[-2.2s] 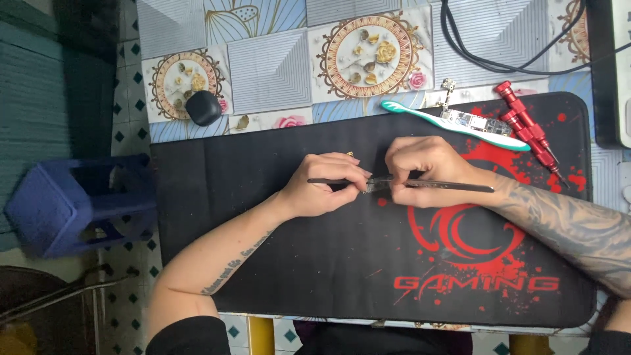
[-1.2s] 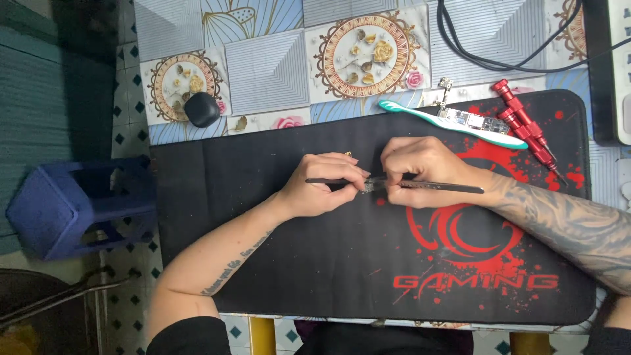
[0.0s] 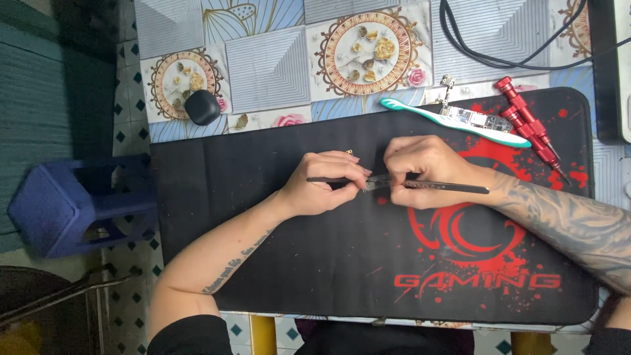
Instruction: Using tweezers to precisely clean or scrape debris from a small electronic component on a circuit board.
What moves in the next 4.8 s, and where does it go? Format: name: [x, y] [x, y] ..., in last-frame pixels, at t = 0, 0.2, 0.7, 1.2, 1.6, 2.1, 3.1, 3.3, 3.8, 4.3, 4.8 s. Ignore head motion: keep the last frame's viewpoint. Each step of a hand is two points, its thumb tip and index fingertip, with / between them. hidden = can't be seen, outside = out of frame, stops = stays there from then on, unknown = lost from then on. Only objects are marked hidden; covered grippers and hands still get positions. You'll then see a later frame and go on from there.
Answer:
perforated metal tweezers: [434, 185] [433, 183] [433, 183] [431, 191] [430, 202] [429, 201] [425, 196] stops
right hand: [391, 181]/[406, 193] [390, 182]/[402, 193] [389, 180]/[405, 193] [386, 182]/[404, 196] [383, 192]/[402, 206] [382, 191]/[400, 203] [374, 195]/[398, 204] [376, 190]/[401, 201] stops

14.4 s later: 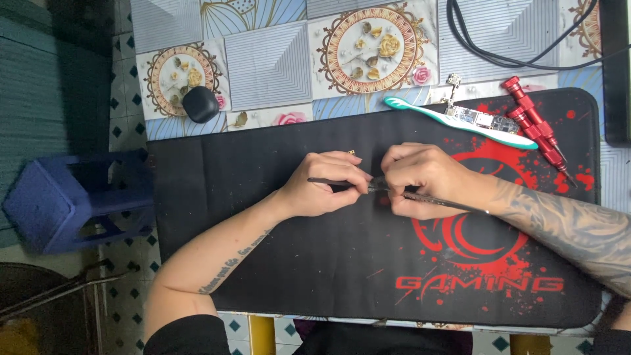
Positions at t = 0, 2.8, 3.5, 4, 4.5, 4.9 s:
perforated metal tweezers: [436, 200] [432, 194] [433, 197] [439, 181] [431, 185] [428, 188]
thin dark metal precision tool: [335, 182] hidden [304, 151] [335, 192] [327, 195] [330, 192]
left hand: [361, 186]/[365, 193] outside [320, 147]/[329, 137] [356, 190]/[362, 186] [353, 197]/[356, 202] [354, 195]/[356, 200]
right hand: [389, 191]/[405, 204] [387, 196]/[399, 203] [382, 204]/[396, 202] [384, 188]/[396, 191] [376, 195]/[394, 199] [375, 197]/[396, 202]

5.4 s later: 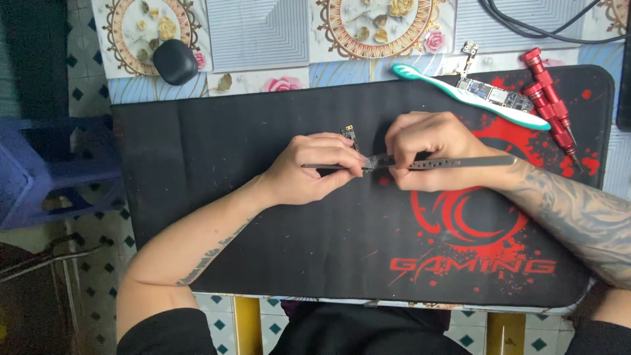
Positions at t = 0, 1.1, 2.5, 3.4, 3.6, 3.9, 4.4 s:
right hand: [386, 169]/[407, 180] [390, 169]/[405, 175] [397, 167]/[417, 178] [396, 167]/[413, 179] [396, 168]/[415, 178] [397, 168]/[413, 178] [402, 165]/[417, 176]

